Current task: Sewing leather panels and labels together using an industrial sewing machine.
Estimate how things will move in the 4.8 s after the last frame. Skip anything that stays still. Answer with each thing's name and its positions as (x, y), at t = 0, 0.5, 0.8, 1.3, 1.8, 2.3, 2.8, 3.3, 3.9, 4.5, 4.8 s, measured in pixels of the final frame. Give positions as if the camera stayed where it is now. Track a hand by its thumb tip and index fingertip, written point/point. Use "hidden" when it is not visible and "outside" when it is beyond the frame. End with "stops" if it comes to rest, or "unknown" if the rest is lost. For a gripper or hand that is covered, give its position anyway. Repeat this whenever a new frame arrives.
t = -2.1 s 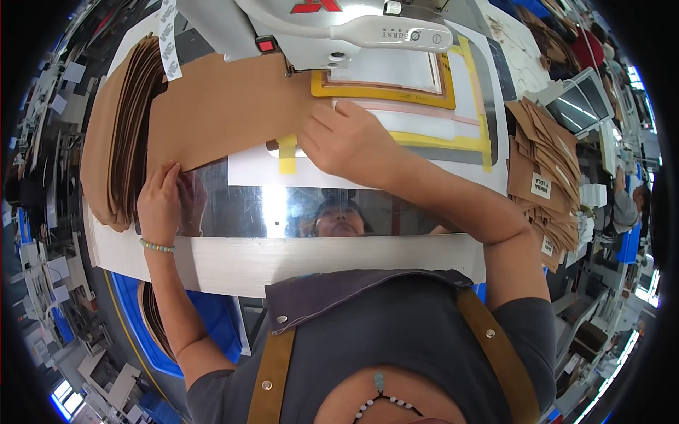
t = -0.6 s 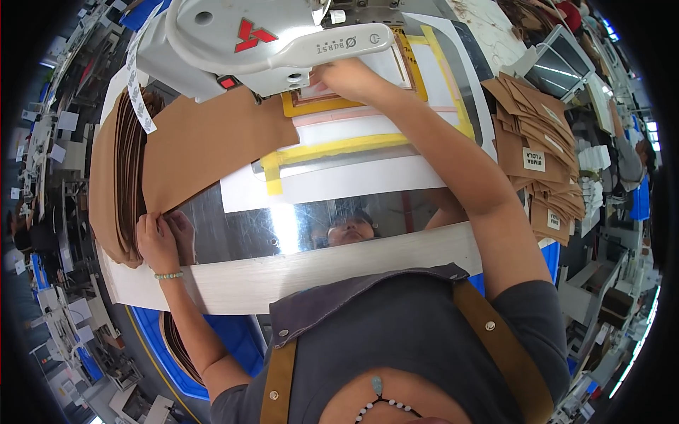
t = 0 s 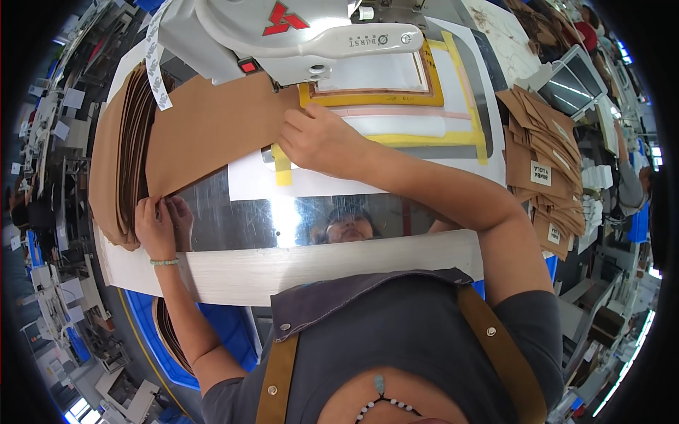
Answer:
large brown leather panel: (217, 127) (269, 105) (223, 128) (228, 124) (221, 123) (270, 104) (378, 78) (383, 75) (363, 81) (378, 79) (398, 81)
left hand: (159, 200)/(156, 196) (182, 164)/(181, 159) (151, 196)/(150, 193) (155, 193)/(153, 190) (156, 191)/(154, 189) (185, 159)/(186, 152) (269, 123)/(279, 109) (266, 127)/(276, 109) (276, 139)/(277, 109) (269, 140)/(273, 112) (263, 136)/(268, 110)
right hand: (302, 143)/(303, 144) (363, 131)/(359, 123) (355, 84)/(354, 80) (329, 63)/(316, 62) (300, 148)/(298, 146) (368, 125)/(365, 120) (468, 120)/(461, 107) (462, 124)/(458, 108) (458, 133)/(456, 106) stops

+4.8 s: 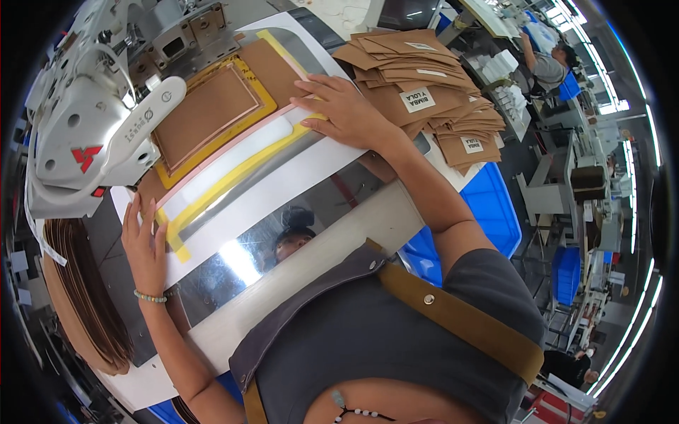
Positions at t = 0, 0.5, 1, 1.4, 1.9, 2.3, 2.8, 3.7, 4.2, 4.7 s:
brown pocket piece with white label: (408, 100) (405, 103) (422, 78) (216, 96) (199, 119) (199, 120) (199, 121) (207, 113) (211, 108) (211, 105)
right hand: (309, 117)/(295, 95) (428, 101)/(424, 90) (437, 70)/(429, 67) (220, 80)/(207, 82) (205, 107)/(196, 113) (203, 110)/(193, 117) (202, 113)/(195, 117) (194, 147)/(175, 164) (192, 147)/(175, 164) (192, 145)/(177, 158)

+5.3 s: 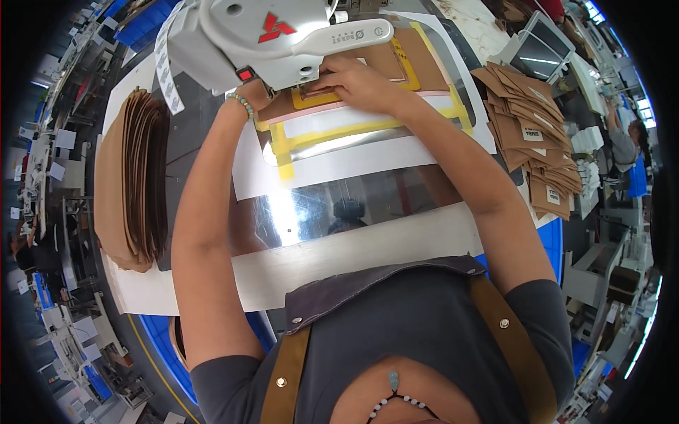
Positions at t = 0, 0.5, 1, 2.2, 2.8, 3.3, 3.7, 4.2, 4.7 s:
large brown leather panel: (355, 69) (355, 69) (355, 69) (359, 118) (356, 119) (356, 118) (350, 120) (340, 121) (315, 129)
brown pocket piece with white label: (355, 67) (354, 85) (358, 103) (362, 113) (360, 113) (360, 113) (355, 114) (341, 117) (316, 124)
left hand: (273, 82)/(279, 71) (294, 77)/(290, 75) (260, 88)/(268, 84) (331, 135)/(328, 108) (334, 136)/(332, 105) (333, 139)/(326, 106) (328, 139)/(325, 105) (320, 139)/(316, 107) (337, 138)/(334, 111)
right hand: (332, 86)/(313, 92) (347, 93)/(330, 96) (352, 96)/(332, 92) (410, 104)/(395, 87) (407, 107)/(393, 89) (410, 106)/(394, 89) (405, 108)/(391, 93) (395, 112)/(379, 96) (372, 112)/(360, 101)

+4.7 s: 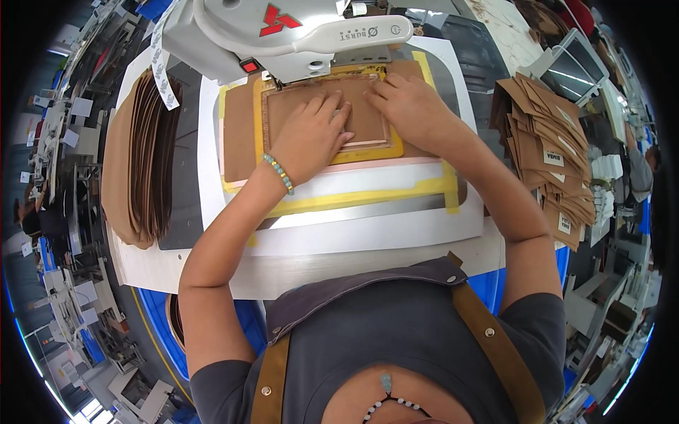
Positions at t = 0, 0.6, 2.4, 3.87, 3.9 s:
large brown leather panel: (324, 122) (293, 125) (276, 118) (275, 88) (275, 89)
brown pocket piece with white label: (324, 119) (290, 122) (271, 115) (273, 87) (273, 87)
left hand: (345, 134)/(345, 105) (333, 129)/(333, 103) (305, 155)/(317, 127) (190, 141)/(192, 124) (189, 142)/(192, 125)
right hand: (386, 111)/(374, 98) (389, 113)/(369, 101) (385, 84)/(369, 76) (381, 103)/(372, 95) (382, 103)/(372, 96)

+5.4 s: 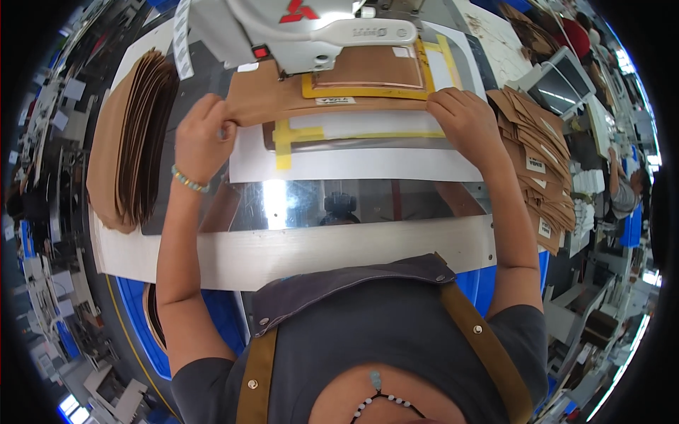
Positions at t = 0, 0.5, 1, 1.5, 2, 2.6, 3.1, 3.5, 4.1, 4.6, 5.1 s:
large brown leather panel: (329, 87) (257, 223) (263, 223) (265, 221) (260, 220) (258, 222) (228, 230) (154, 298) (168, 315) (158, 308) (159, 312)
brown pocket piece with white label: (335, 91) (265, 238) (273, 237) (275, 237) (270, 237) (271, 237) (240, 240) (160, 306) hidden hidden hidden
left hand: (226, 124)/(226, 119) (201, 245)/(190, 219) (236, 233)/(203, 203) (238, 233)/(210, 202) unknown
right hand: (440, 116)/(435, 111) (304, 199)/(302, 190) (229, 209)/(232, 208) (237, 206)/(242, 205) (244, 207)/(236, 206) (294, 242)/(254, 249) (497, 418)/outside (530, 392)/(529, 418) (531, 418)/(539, 406) (559, 392)/(549, 419) unknown

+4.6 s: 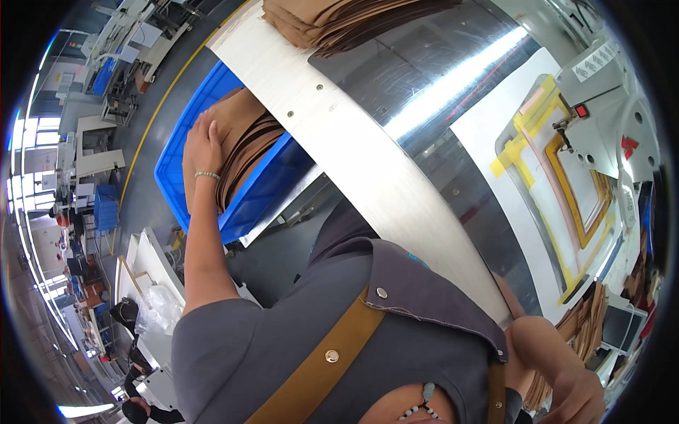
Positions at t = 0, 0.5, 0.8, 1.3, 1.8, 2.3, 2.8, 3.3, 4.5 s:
large brown leather panel: (223, 125) (217, 129) (216, 130) (215, 131) (213, 133) (213, 138) (213, 136) (223, 139) (231, 142)
brown pocket piece with white label: hidden hidden hidden hidden (202, 141) (203, 142) (204, 142) hidden (233, 145)
left hand: (218, 123)/(206, 112) (224, 136)/(201, 124) (228, 139)/(213, 117) (219, 135)/(208, 115) (226, 142)/(222, 128) (223, 139)/(220, 134) (227, 142)/(225, 136) (244, 150)/(241, 150) (233, 110)/(215, 109)

